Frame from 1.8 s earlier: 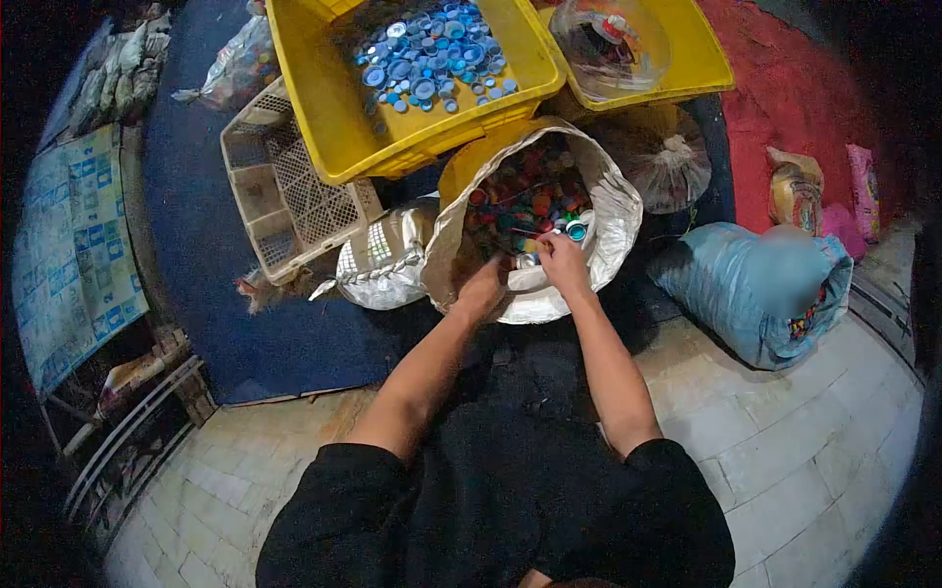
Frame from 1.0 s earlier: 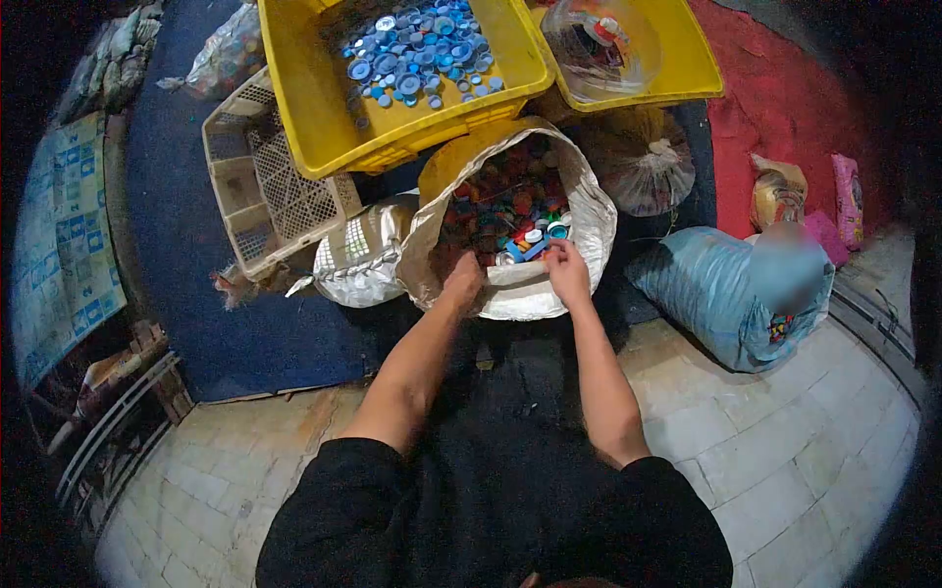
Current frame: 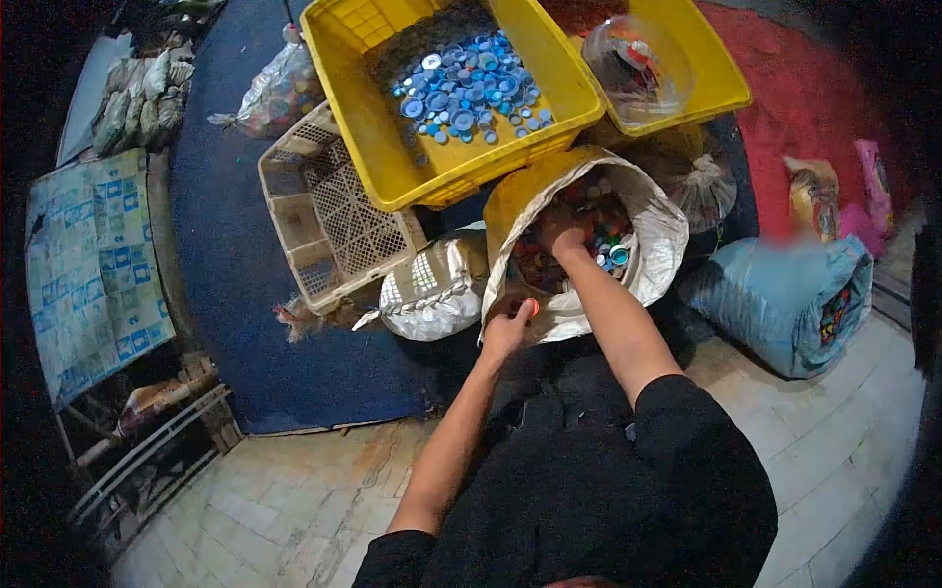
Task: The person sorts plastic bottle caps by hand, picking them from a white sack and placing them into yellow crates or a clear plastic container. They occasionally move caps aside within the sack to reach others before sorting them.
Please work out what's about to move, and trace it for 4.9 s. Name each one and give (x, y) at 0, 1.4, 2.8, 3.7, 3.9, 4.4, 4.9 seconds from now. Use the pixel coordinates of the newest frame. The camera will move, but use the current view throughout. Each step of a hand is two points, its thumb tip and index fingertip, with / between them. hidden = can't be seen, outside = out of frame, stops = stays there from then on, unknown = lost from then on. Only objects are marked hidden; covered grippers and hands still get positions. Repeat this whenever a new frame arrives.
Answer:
orange bottle cap: (533, 306) hidden (575, 269) hidden hidden hidden hidden
handful of orange bottle caps: hidden (626, 243) (646, 259) (673, 279) (682, 283) (678, 210) (671, 6)
left hand: (528, 302)/(521, 305) (648, 299)/(638, 269) (550, 243)/(579, 242) (593, 230)/(583, 225) (594, 218)/(582, 222) (649, 193)/(650, 196) (631, 161)/(626, 156)
right hand: (546, 219)/(553, 209) (654, 278)/(637, 275) (669, 254)/(648, 253) (677, 270)/(667, 262) (688, 269)/(677, 264) (716, 184)/(697, 192) (722, 188)/(687, 186)

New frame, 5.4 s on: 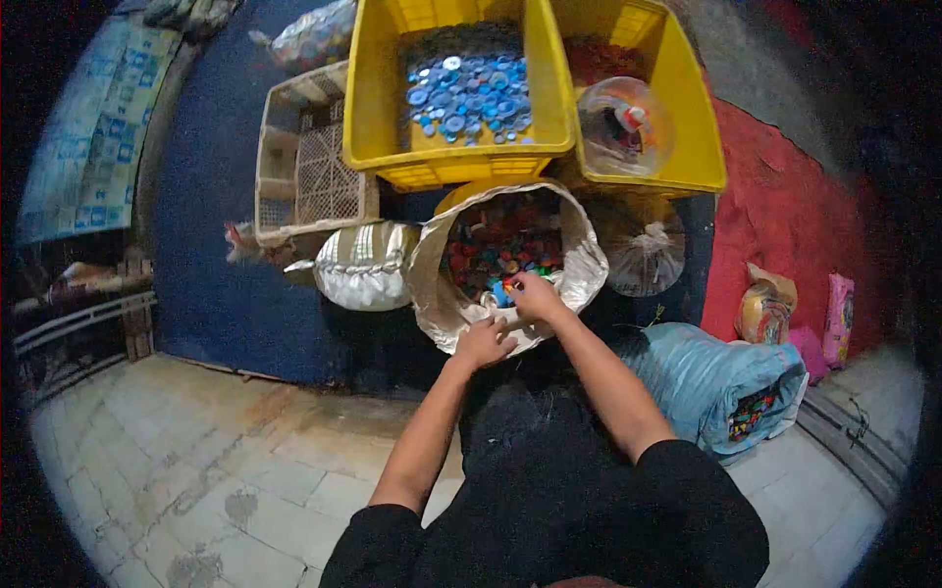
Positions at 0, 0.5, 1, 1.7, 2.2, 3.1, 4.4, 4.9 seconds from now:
blue bottle cap: hidden hidden hidden hidden (488, 277) (485, 287) hidden (529, 290)
left hand: (513, 340)/(502, 322) (505, 329)/(496, 314) (462, 268)/(450, 267) (471, 255)/(463, 253) (500, 283)/(485, 283) (490, 289)/(482, 281) (485, 316)/(483, 313) (519, 279)/(526, 271)
right hand: (513, 289)/(515, 278) (501, 260)/(505, 263) (513, 255)/(516, 255) (533, 287)/(544, 294) (499, 271)/(500, 272) (512, 281)/(512, 273) (530, 264)/(540, 257) (606, 257)/(577, 258)

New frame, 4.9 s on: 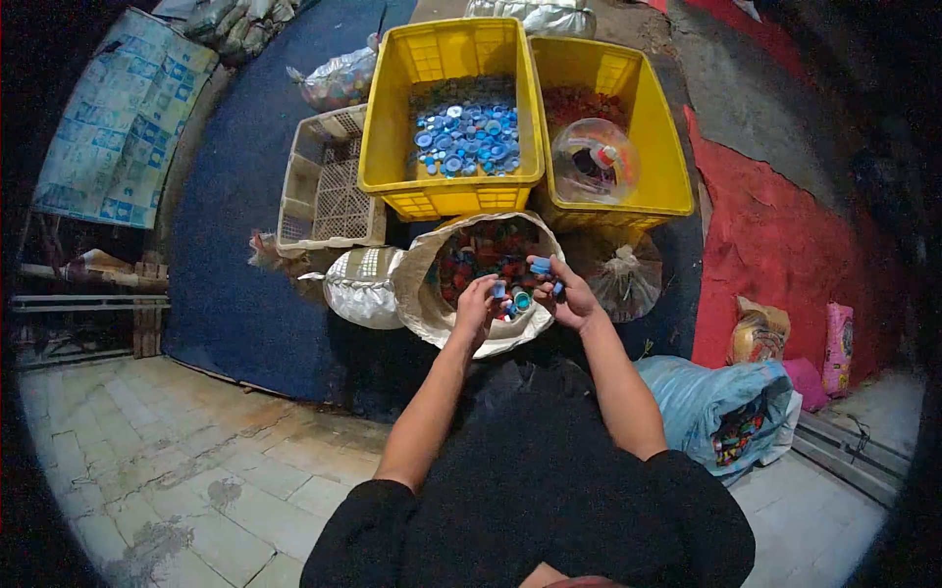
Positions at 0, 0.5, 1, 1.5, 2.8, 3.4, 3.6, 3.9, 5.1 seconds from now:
handful of blue bottle caps: (543, 270) (531, 317) hidden hidden hidden hidden hidden hidden hidden
blue bottle cap: (497, 291) (483, 306) hidden hidden hidden hidden hidden hidden hidden
red bottle cap: hidden hidden hidden hidden (480, 293) hidden hidden hidden (528, 171)
left hand: (488, 281)/(496, 276) (473, 285)/(488, 297) (372, 147)/(396, 154) (434, 284)/(440, 283) (436, 300)/(431, 301) (446, 280)/(447, 278) (444, 292)/(445, 301) (431, 306)/(425, 304) (487, 154)/(506, 175)
right hand: (556, 257)/(533, 259) (530, 298)/(523, 297) (480, 150)/(497, 144) (500, 304)/(506, 300) (478, 292)/(480, 295) (501, 302)/(499, 301) (492, 292)/(497, 290) (487, 292)/(495, 297) (555, 168)/(540, 175)

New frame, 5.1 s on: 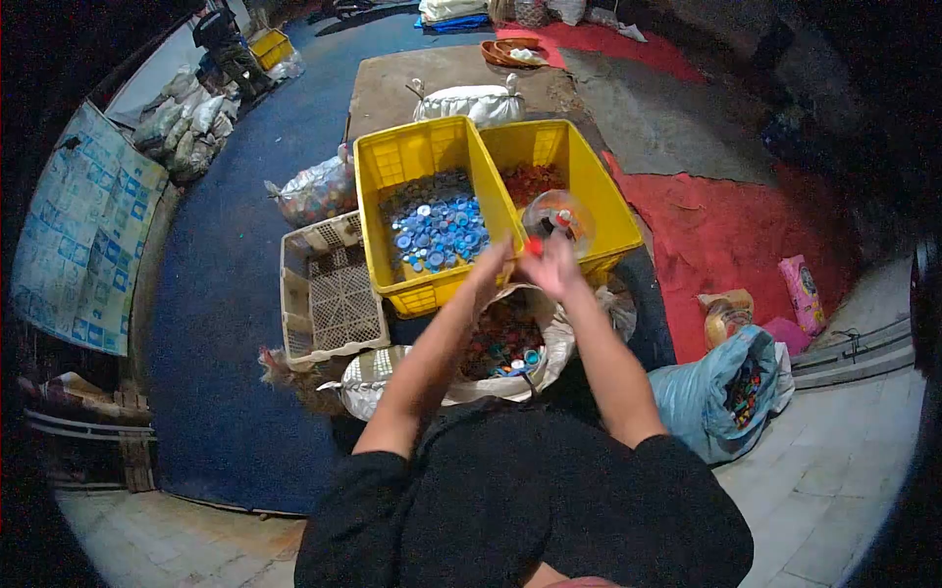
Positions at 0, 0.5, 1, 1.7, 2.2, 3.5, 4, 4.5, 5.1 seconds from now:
bright blue cap: hidden hidden hidden (502, 373) (497, 342) hidden hidden hidden hidden
left hand: (503, 239)/(514, 253) (486, 337)/(491, 342) (514, 393)/(498, 364) (513, 384)/(494, 377) (508, 353)/(497, 353) (489, 377)/(476, 385) (487, 372)/(481, 380) stops
right hand: (554, 238)/(541, 247) (551, 328)/(548, 332) (517, 363)/(513, 354) (527, 346)/(530, 345) (533, 370)/(534, 367) (505, 370)/(504, 363) (511, 366)/(505, 365) (496, 365)/(499, 368) (514, 341)/(516, 342)

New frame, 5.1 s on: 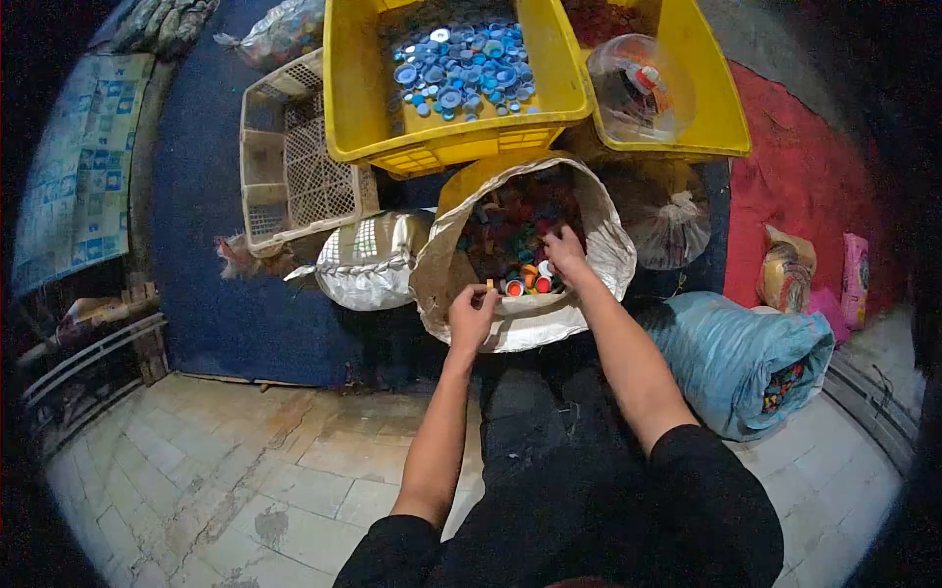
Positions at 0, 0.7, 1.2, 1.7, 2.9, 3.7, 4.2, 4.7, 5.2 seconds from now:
tan bottle cap: (490, 284) hidden hidden hidden (482, 286) (606, 39) outside hidden hidden
handful of gold bottle caps: hidden hidden hidden hidden (571, 305) (587, 310) outside hidden hidden
left hand: (495, 292)/(487, 292) (504, 308)/(497, 306) (522, 290)/(515, 291) (503, 315)/(501, 318) (529, 288)/(508, 287) (515, 273)/(513, 287) outside/(575, 7) (474, 255)/(481, 255) (456, 321)/(466, 302)
right hand: (546, 238)/(548, 237) (534, 254)/(547, 247) (547, 255)/(554, 245) (532, 257)/(548, 249) (589, 301)/(571, 288) (590, 286)/(575, 281) (744, 71)/(696, 72) (585, 254)/(575, 255) (493, 276)/(498, 263)

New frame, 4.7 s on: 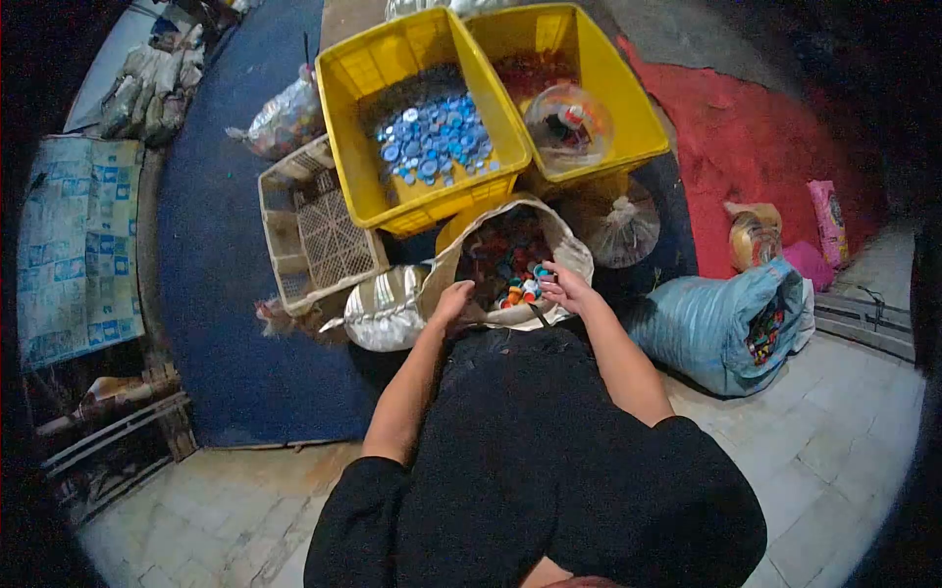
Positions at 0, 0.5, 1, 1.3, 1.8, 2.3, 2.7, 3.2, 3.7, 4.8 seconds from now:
left hand: (470, 281)/(475, 281) (466, 335)/(471, 320) (459, 348)/(462, 338) (469, 332)/(463, 325) (497, 296)/(496, 291) (496, 301)/(496, 294) (492, 281)/(510, 285) (487, 286)/(506, 284) (495, 294)/(495, 276) (497, 284)/(500, 269)
right hand: (548, 261)/(543, 266) (488, 296)/(490, 286) (490, 292)/(492, 294) (494, 292)/(496, 290) (500, 298)/(501, 281) (506, 293)/(499, 288) (502, 304)/(509, 288) (491, 311)/(507, 290) (495, 291)/(503, 281) (504, 290)/(512, 271)

